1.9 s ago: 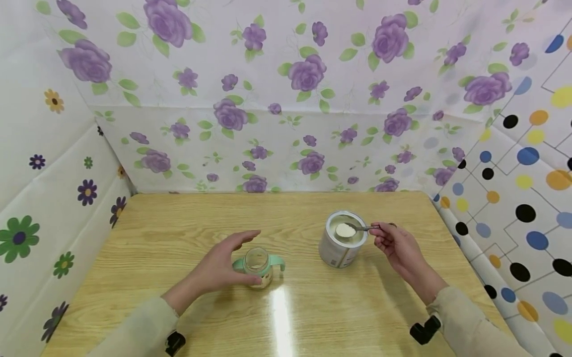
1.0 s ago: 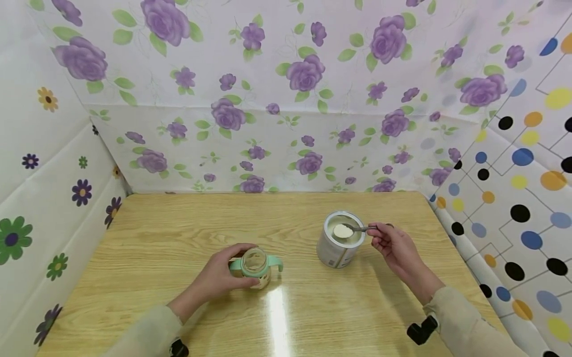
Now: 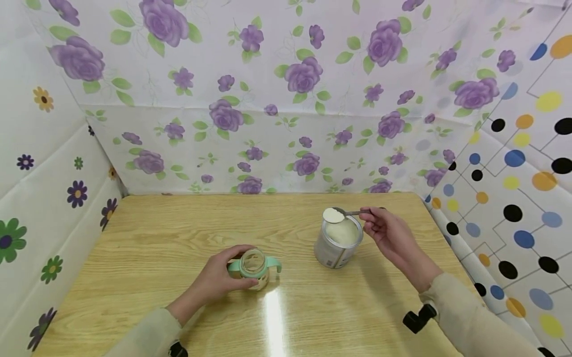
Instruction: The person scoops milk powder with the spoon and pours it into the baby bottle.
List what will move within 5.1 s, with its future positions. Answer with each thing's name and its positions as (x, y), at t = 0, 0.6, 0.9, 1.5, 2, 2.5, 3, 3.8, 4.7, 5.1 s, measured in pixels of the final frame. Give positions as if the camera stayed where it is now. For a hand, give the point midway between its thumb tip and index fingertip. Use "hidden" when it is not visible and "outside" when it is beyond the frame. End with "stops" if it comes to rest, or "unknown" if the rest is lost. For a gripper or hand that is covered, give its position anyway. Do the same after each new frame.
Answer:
dark long-handled spoon: (352, 213) (308, 213) (286, 225) (273, 244) (269, 248) (268, 255) (267, 256) (272, 248) (353, 215) (359, 225)
right hand: (362, 207) (320, 206) (297, 215) (280, 232) (271, 237) (268, 248) (269, 253) (277, 240) (361, 210) (365, 218)

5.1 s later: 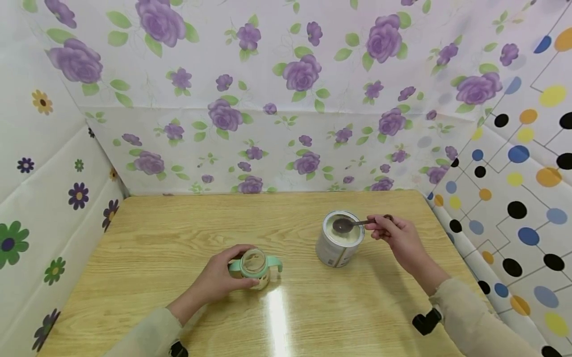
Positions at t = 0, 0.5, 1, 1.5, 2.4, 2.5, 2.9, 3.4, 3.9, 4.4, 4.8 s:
dark long-handled spoon: (360, 223) (358, 226) (359, 226) (358, 225) (361, 226) (363, 224) (364, 226) (358, 222) (352, 220) (345, 230) (349, 235)
left hand: (257, 262) (256, 261) (280, 240) (328, 228) (335, 232) stops
right hand: (366, 217) (364, 220) (364, 219) (363, 218) (366, 219) (367, 219) (364, 222) (358, 221) (352, 217) (347, 225) (351, 227)

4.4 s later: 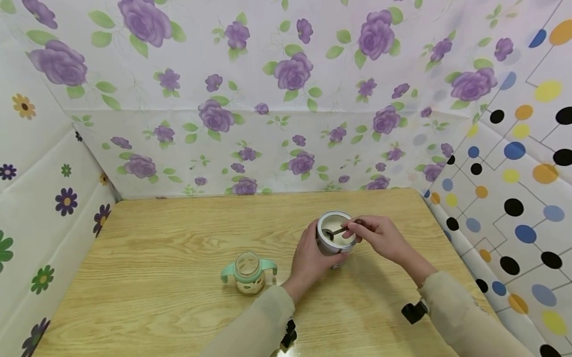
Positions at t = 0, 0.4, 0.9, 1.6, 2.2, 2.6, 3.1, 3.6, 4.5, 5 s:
dark long-handled spoon: (341, 231) (344, 235) (351, 234) (354, 228) stops
right hand: (342, 226) (347, 228) (356, 227) (365, 223) stops

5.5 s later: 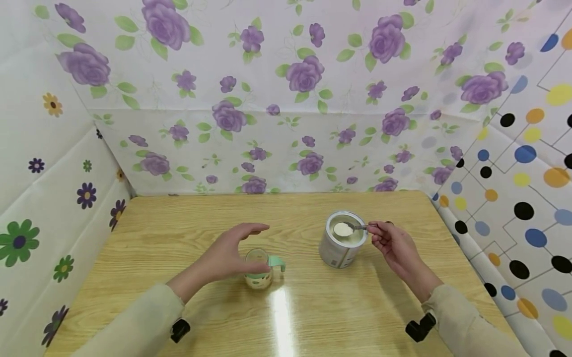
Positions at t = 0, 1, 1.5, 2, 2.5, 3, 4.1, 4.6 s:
dark long-handled spoon: (360, 228) (362, 228) (363, 227) (357, 213) (318, 213) (285, 226) (272, 247) (272, 249)
left hand: (268, 244) (262, 262) stops
right hand: (369, 221) (371, 222) (372, 220) (367, 206) (330, 203) (296, 215) (279, 235) (275, 240)

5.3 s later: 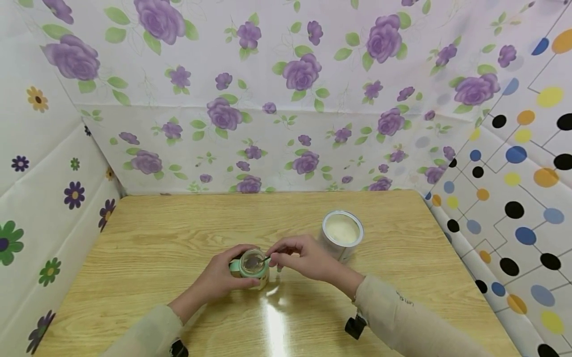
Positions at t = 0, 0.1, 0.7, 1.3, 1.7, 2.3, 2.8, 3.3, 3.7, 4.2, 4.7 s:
dark long-handled spoon: (265, 259) (265, 260) (267, 259) (274, 243) (312, 223) (368, 210) (365, 217) (362, 220) (360, 220) (358, 223) (355, 226)
left hand: (258, 261) (258, 261) (258, 261) (258, 261) (258, 261) (258, 262) (260, 256) (292, 236) (327, 234) (331, 234) (333, 232)
right hand: (267, 255) (266, 256) (267, 255) (281, 234) (322, 214) (374, 205) (371, 211) (367, 213) (364, 216) (361, 220) (358, 223)

